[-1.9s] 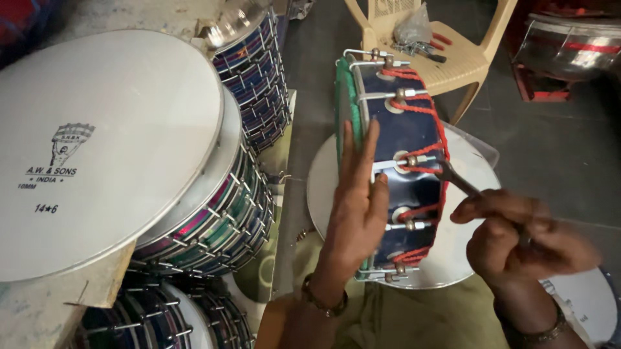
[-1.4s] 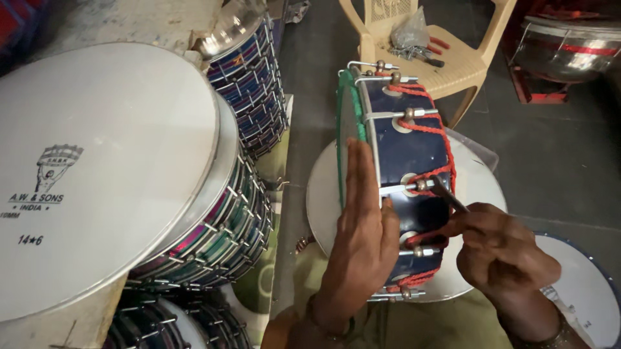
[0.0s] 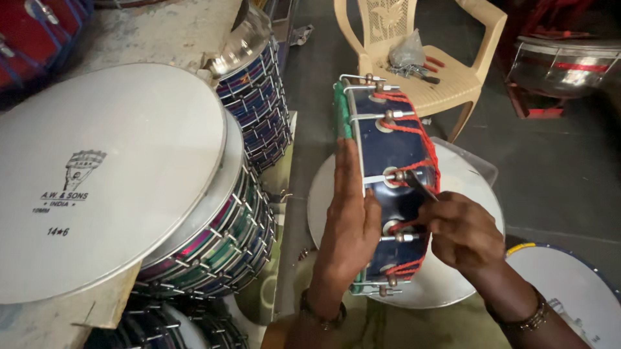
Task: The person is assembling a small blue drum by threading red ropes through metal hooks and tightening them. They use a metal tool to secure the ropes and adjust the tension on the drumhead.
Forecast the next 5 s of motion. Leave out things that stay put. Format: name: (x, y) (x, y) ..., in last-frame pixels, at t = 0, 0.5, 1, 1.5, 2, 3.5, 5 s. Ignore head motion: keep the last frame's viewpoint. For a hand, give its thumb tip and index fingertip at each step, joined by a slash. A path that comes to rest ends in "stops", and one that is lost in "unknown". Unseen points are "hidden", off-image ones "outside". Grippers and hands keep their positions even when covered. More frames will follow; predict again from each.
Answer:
metal wrench: (432, 198) (427, 148) (447, 200) (454, 134) (446, 164) (439, 216) (468, 156)
right hand: (428, 216)/(443, 223) (426, 104)/(433, 103) (456, 209)/(463, 207) (466, 104)/(472, 98) (452, 136)/(466, 129) (442, 240)/(430, 243) (480, 141)/(484, 129)

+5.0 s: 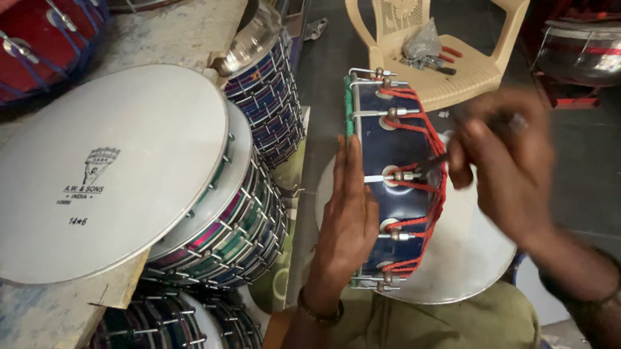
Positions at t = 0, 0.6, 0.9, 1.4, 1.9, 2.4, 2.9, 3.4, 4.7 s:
metal wrench: (464, 147) (425, 211) (445, 141) (448, 234) (432, 190) (463, 174) (418, 132) (440, 186) (471, 157)
left hand: (366, 192)/(347, 135) (366, 193)/(347, 137) (367, 192)/(349, 135) (365, 190)/(346, 136) (368, 190)/(346, 132) (367, 190)/(348, 135) (367, 190)/(348, 137) (368, 193)/(347, 138) (365, 190)/(351, 171)
right hand: (476, 132)/(480, 120) (437, 231)/(440, 225) (452, 115)/(452, 101) (447, 273)/(438, 251) (438, 209)/(441, 222) (482, 160)/(494, 151) (416, 100)/(411, 90) (444, 177)/(456, 167) (490, 141)/(513, 124)

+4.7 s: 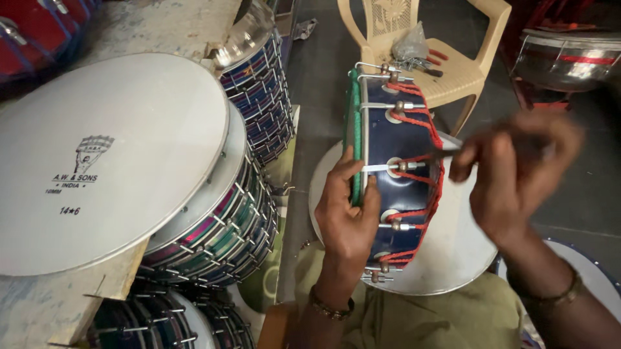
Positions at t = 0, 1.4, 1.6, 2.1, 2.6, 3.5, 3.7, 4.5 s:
metal wrench: (475, 150) (465, 114) (438, 179) (430, 122) (440, 142) (431, 129) (460, 120) (463, 119)
right hand: (494, 135)/(516, 120) (463, 95)/(468, 80) (441, 181)/(452, 176) (432, 91)/(430, 75) (444, 123)/(451, 105) (427, 94)/(428, 80) (468, 91)/(475, 73) (462, 93)/(468, 76)

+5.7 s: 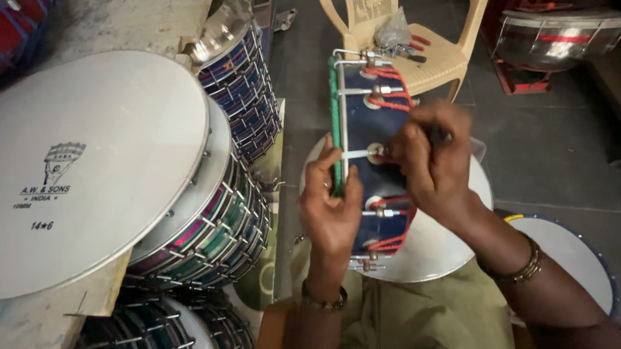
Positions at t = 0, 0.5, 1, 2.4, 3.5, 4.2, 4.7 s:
small blue drum with red ropes: (375, 160) (375, 159) (376, 193) (376, 190) (349, 183) (371, 180) (353, 182)
metal wrench: (412, 143) (417, 136) (479, 179) (434, 151) (392, 206) (457, 148) (411, 200)
left hand: (352, 170)/(336, 149) (366, 221)/(329, 185) (356, 214)/(310, 176) (365, 228)/(331, 175) (344, 239)/(306, 199) (362, 231)/(323, 182) (350, 236)/(317, 185)
right hand: (412, 132)/(422, 118) (416, 122)/(424, 96) (506, 161)/(520, 139) (422, 129)/(433, 109) (397, 238)/(401, 235) (462, 134)/(479, 109) (422, 196)/(434, 193)

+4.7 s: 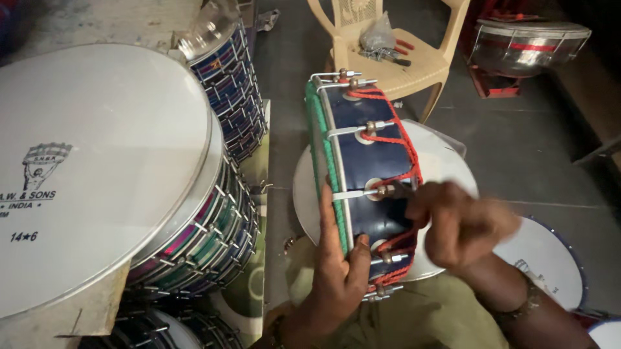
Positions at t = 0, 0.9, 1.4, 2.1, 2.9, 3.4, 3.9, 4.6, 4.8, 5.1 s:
small blue drum with red ropes: (365, 184) (362, 181) (362, 184) (355, 176) (301, 190) (422, 184) (404, 190) (361, 199) (338, 197) (350, 201)
metal wrench: (432, 202) (438, 191) (467, 163) (398, 132) (374, 257) (462, 270) (532, 177) hidden hidden hidden
left hand: (362, 238)/(327, 187) (361, 239)/(326, 186) (358, 241)/(323, 188) (351, 236)/(315, 186) (370, 238)/(332, 196) (408, 165)/(378, 115) (371, 176)/(340, 119) (409, 199)/(370, 140) (402, 212)/(362, 154) (375, 220)/(329, 169)
right hand: (442, 198)/(456, 195) (450, 180)/(470, 167) (478, 151)/(493, 128) (389, 106)/(389, 90) (370, 232)/(358, 224) (458, 254)/(452, 227) (554, 165)/(576, 142) (406, 187)/(409, 172) unknown

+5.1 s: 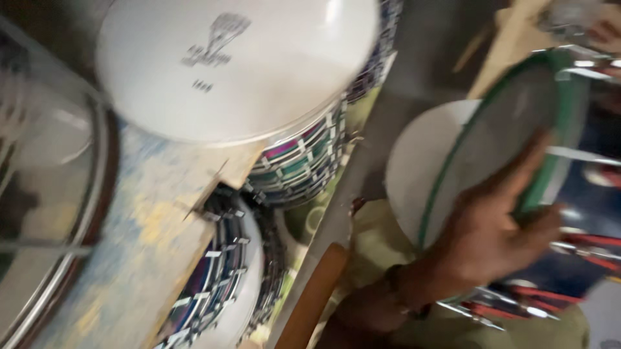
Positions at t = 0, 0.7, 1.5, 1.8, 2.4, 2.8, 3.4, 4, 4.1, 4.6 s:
small blue drum with red ropes: (539, 184) (587, 205) (601, 221) (596, 222) (614, 229) outside (611, 235) (610, 235) (607, 234) (541, 219)
left hand: (559, 217)/(534, 139) (563, 225)/(546, 146) (563, 232)/(554, 157) (564, 237)/(554, 159) (579, 245)/(578, 166) (579, 246)/(579, 167) (584, 240)/(580, 163) (577, 239)/(578, 161) (569, 238)/(569, 162) (500, 227)/(489, 157)

